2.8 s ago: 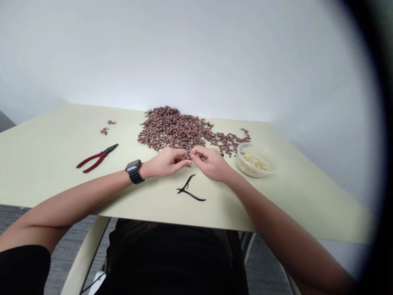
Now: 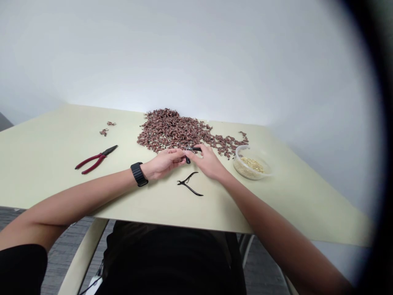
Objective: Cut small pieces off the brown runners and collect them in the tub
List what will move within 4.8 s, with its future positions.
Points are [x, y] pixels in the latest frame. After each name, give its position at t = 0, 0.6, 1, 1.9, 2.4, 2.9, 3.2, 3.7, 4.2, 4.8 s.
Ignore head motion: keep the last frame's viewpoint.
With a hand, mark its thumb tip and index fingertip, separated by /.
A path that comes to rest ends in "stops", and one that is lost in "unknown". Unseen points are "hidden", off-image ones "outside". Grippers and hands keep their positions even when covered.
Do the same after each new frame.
small brown runner: [185, 154] [186, 152] [183, 145] [183, 146] [183, 145] [179, 143] [182, 146] stops
left hand: [187, 152]/[186, 155] [187, 151]/[187, 156] [183, 147]/[186, 145] [183, 148]/[186, 142] [182, 144]/[187, 152] [180, 147]/[183, 142] [182, 145]/[185, 154] stops
right hand: [189, 153]/[195, 149] [188, 157]/[192, 154] [193, 152]/[196, 156] [190, 155]/[194, 160] [190, 155]/[193, 159] [188, 152]/[186, 166] [187, 157]/[191, 157] [189, 157]/[192, 156] [186, 157]/[189, 162] [190, 153]/[194, 158]

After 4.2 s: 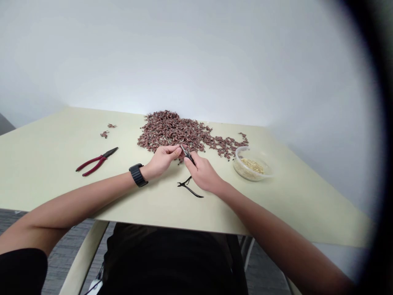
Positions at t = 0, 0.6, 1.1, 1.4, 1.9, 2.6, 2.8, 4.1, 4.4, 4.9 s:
left hand: [183, 150]/[187, 155] [182, 148]/[186, 153] [183, 150]/[185, 158] [183, 150]/[186, 151] [182, 148]/[185, 154] [182, 148]/[185, 156] [183, 149]/[184, 157] [183, 151]/[184, 160] [181, 150]/[184, 147] [182, 148]/[185, 158]
right hand: [186, 159]/[189, 164] [190, 155]/[194, 159] [191, 158]/[194, 158] [187, 157]/[190, 165] [190, 156]/[194, 160] [192, 159]/[195, 158] [192, 159]/[195, 159] [190, 160]/[193, 161] [188, 154]/[187, 166] [188, 159]/[192, 160]

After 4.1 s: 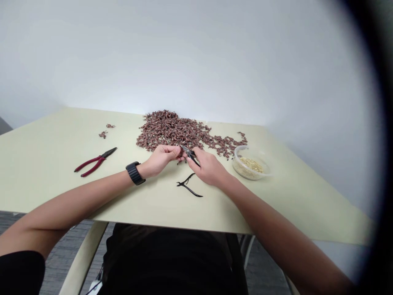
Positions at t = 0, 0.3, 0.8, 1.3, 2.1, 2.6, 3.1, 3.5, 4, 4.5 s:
black-handled pliers with silver jaws: [190, 154] [186, 159] [190, 154] [191, 153] [191, 153] [189, 154] [187, 157] [190, 154] [190, 154] [184, 160]
left hand: [182, 150]/[183, 160] [180, 150]/[183, 147] [181, 148]/[184, 158] [182, 149]/[185, 157] [181, 148]/[185, 157] [182, 150]/[183, 158] [178, 151]/[183, 145] [182, 150]/[183, 158] [182, 153]/[183, 159] [179, 150]/[184, 146]
right hand: [189, 159]/[193, 160] [187, 154]/[186, 166] [188, 159]/[191, 160] [190, 159]/[195, 158] [191, 159]/[197, 158] [187, 159]/[192, 163] [187, 153]/[186, 166] [189, 159]/[192, 159] [190, 160]/[194, 160] [184, 155]/[184, 166]

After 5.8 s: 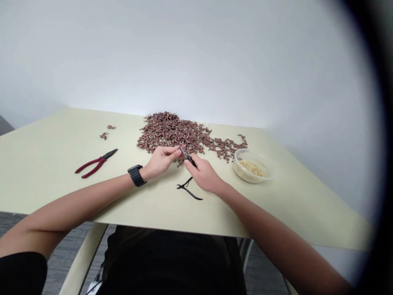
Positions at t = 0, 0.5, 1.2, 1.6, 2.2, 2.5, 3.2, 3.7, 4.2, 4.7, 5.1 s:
black-handled pliers with silver jaws: [188, 157] [190, 153] [190, 157] [186, 161] [190, 158] [193, 154] [186, 155] [188, 161] [196, 156] [190, 157] [191, 157]
left hand: [182, 152]/[185, 157] [180, 150]/[183, 151] [183, 152]/[185, 160] [183, 153]/[185, 152] [180, 153]/[183, 149] [181, 151]/[185, 157] [182, 153]/[185, 153] [174, 153]/[183, 149] [183, 154]/[181, 159] [182, 153]/[182, 160] [179, 151]/[181, 158]
right hand: [186, 161]/[190, 166] [190, 157]/[192, 163] [188, 162]/[190, 163] [185, 158]/[184, 167] [191, 154]/[191, 164] [191, 159]/[195, 160] [186, 159]/[188, 167] [188, 156]/[187, 167] [195, 151]/[193, 160] [189, 162]/[192, 159] [189, 162]/[192, 161]

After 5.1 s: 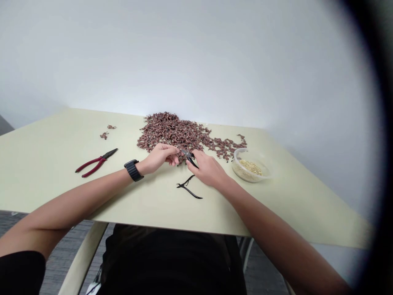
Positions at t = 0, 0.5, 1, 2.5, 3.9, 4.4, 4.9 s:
left hand: [179, 151]/[181, 158] [179, 151]/[178, 152] [184, 153]/[186, 151] [181, 149]/[186, 145] [176, 156]/[185, 147] [180, 147]/[184, 141] [180, 148]/[185, 143]
right hand: [189, 162]/[192, 160] [189, 161]/[191, 160] [184, 160]/[184, 166] [189, 161]/[192, 162] [185, 157]/[185, 168] [190, 156]/[194, 162] [190, 160]/[194, 162]

